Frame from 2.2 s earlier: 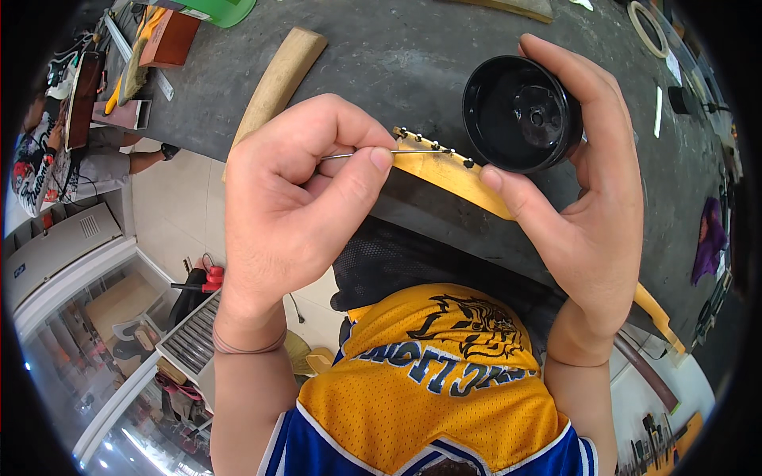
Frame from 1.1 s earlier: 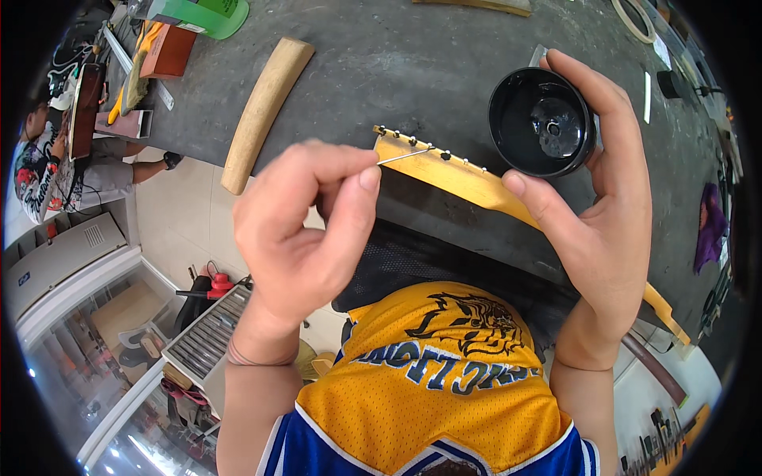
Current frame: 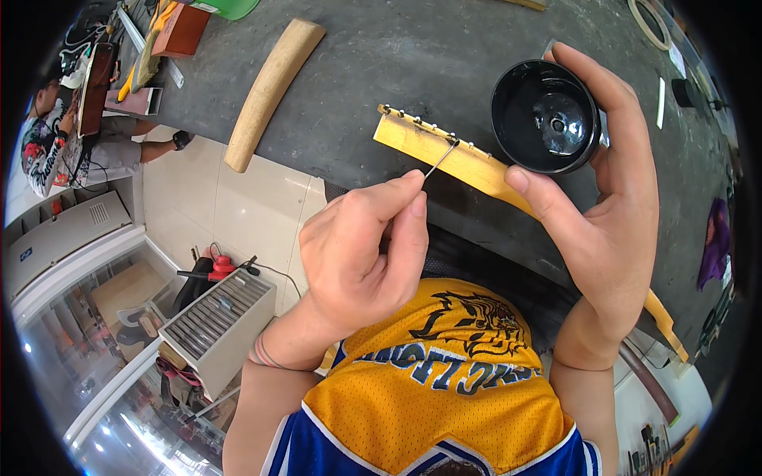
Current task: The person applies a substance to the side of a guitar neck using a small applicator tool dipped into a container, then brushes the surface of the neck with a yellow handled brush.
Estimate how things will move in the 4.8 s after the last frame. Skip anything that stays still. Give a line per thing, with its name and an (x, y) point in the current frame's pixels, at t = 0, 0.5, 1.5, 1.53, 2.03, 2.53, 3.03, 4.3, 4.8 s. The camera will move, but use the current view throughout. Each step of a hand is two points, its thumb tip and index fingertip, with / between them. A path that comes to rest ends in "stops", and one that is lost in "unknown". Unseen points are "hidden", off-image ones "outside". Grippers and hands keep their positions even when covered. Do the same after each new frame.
thin metal applicator tool: (433, 169) (442, 170) (431, 170) (434, 173) (397, 135) (422, 127) (441, 122) (439, 117) (445, 118)
left hand: (408, 196)/(409, 176) (416, 196)/(420, 178) (409, 198)/(411, 181) (412, 199)/(413, 182) (360, 128)/(362, 111) (402, 113)/(408, 104) (415, 107)/(420, 103) (410, 95)/(415, 94) (413, 98)/(413, 97)

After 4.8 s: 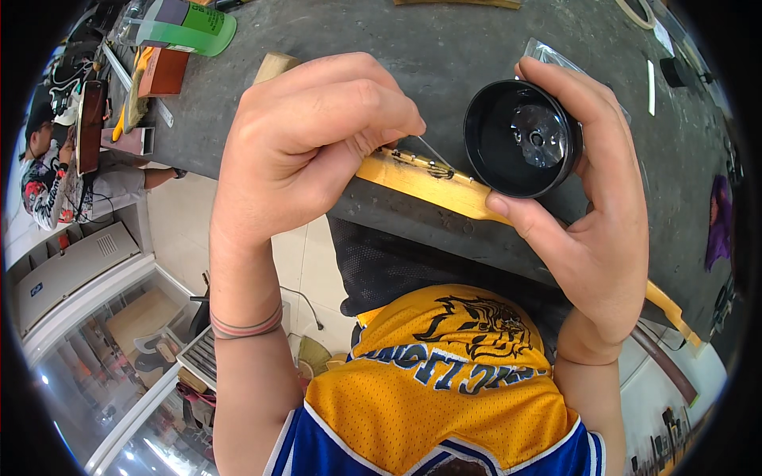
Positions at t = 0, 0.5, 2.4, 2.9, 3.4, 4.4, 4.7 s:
thin metal applicator tool: (426, 144) (424, 146) (403, 140) (402, 141) (398, 141) (388, 141) (347, 115)
left hand: (392, 127)/(392, 126) (393, 131)/(394, 128) (369, 130)/(373, 119) (367, 130)/(373, 120) unknown

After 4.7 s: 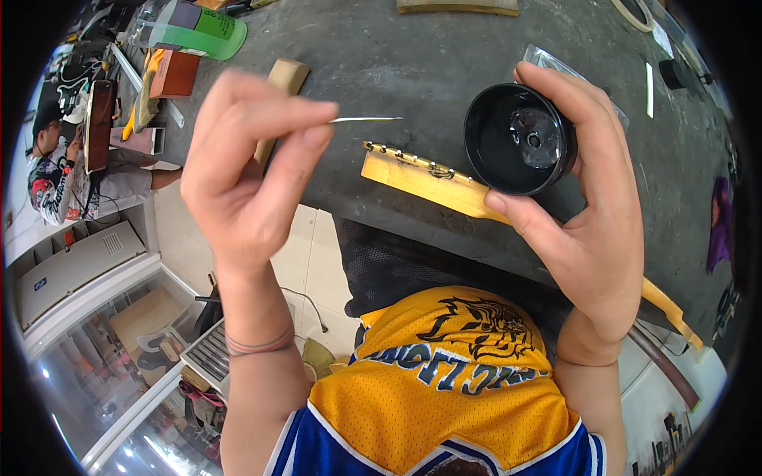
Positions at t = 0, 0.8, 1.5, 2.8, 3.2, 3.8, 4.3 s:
thin metal applicator tool: (351, 119) (361, 154) (390, 161) (440, 176) (452, 183) (449, 187) (428, 180)
round black cup: (519, 139) (519, 134) (518, 135) (541, 116) stops
left hand: (328, 132)/(330, 121) (352, 180)/(347, 176) (379, 197)/(375, 191) (427, 213)/(427, 205) (438, 218)/(442, 208) (433, 224)/(434, 213) (392, 214)/(391, 197)
right hand: (515, 188)/(522, 71) (514, 182)/(523, 70) (513, 179)/(525, 70) (513, 157)/(550, 50) stops

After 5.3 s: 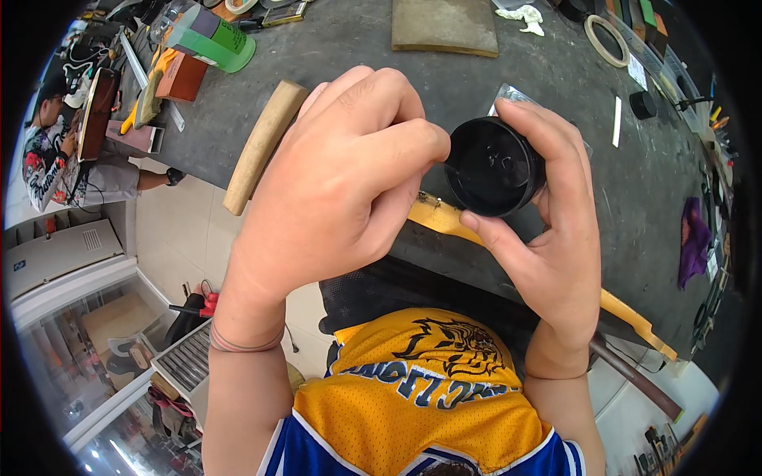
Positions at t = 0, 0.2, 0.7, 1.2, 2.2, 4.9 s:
thin metal applicator tool: (450, 168) (440, 163) (434, 171) (426, 172) (426, 174) (392, 186)
left hand: (407, 156)/(429, 147) (404, 153)/(423, 145) (401, 158)/(413, 152) (397, 165)/(402, 157) (401, 169)/(400, 164) (374, 185)/(365, 177)

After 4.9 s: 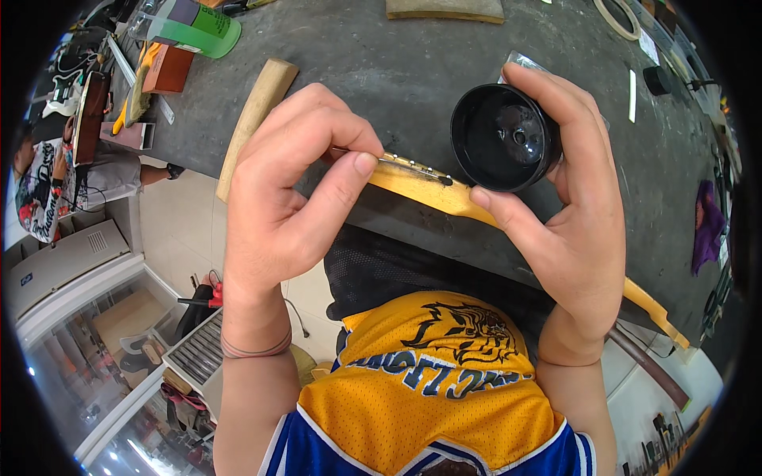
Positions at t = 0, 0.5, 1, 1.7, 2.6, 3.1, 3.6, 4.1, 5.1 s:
thin metal applicator tool: (393, 164) (397, 164) (387, 162) (402, 168) (387, 165) (385, 162) (394, 160) (400, 155) (380, 153)
left hand: (372, 164)/(362, 155) (370, 159)/(364, 153) (365, 161)/(358, 154) (370, 172)/(368, 161) (361, 166)/(356, 158) (361, 162)/(351, 152) (377, 158)/(363, 148) (381, 149)/(373, 141) (355, 147)/(354, 137)

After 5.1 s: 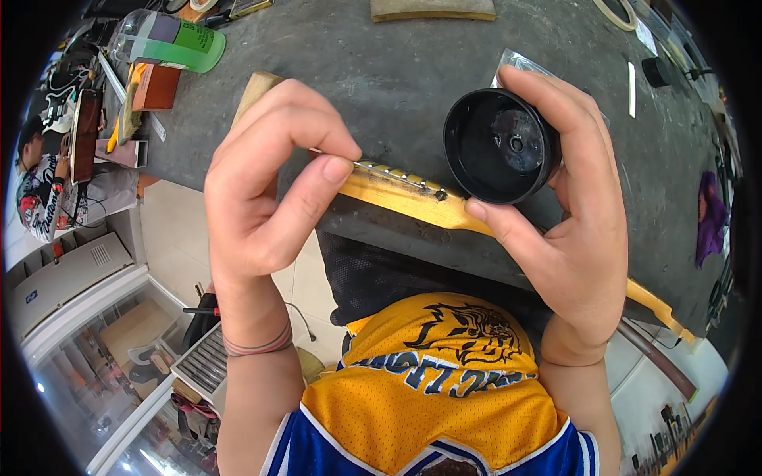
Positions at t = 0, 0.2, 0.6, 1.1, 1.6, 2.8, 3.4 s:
thin metal applicator tool: (371, 169) (370, 179) (281, 132) (340, 171) (414, 223) stops
left hand: (345, 164)/(343, 153) (347, 182)/(342, 166) (252, 142)/(247, 136) (289, 124)/(287, 116) (406, 237)/(400, 231) (408, 230)/(417, 225) (402, 230)/(409, 226)

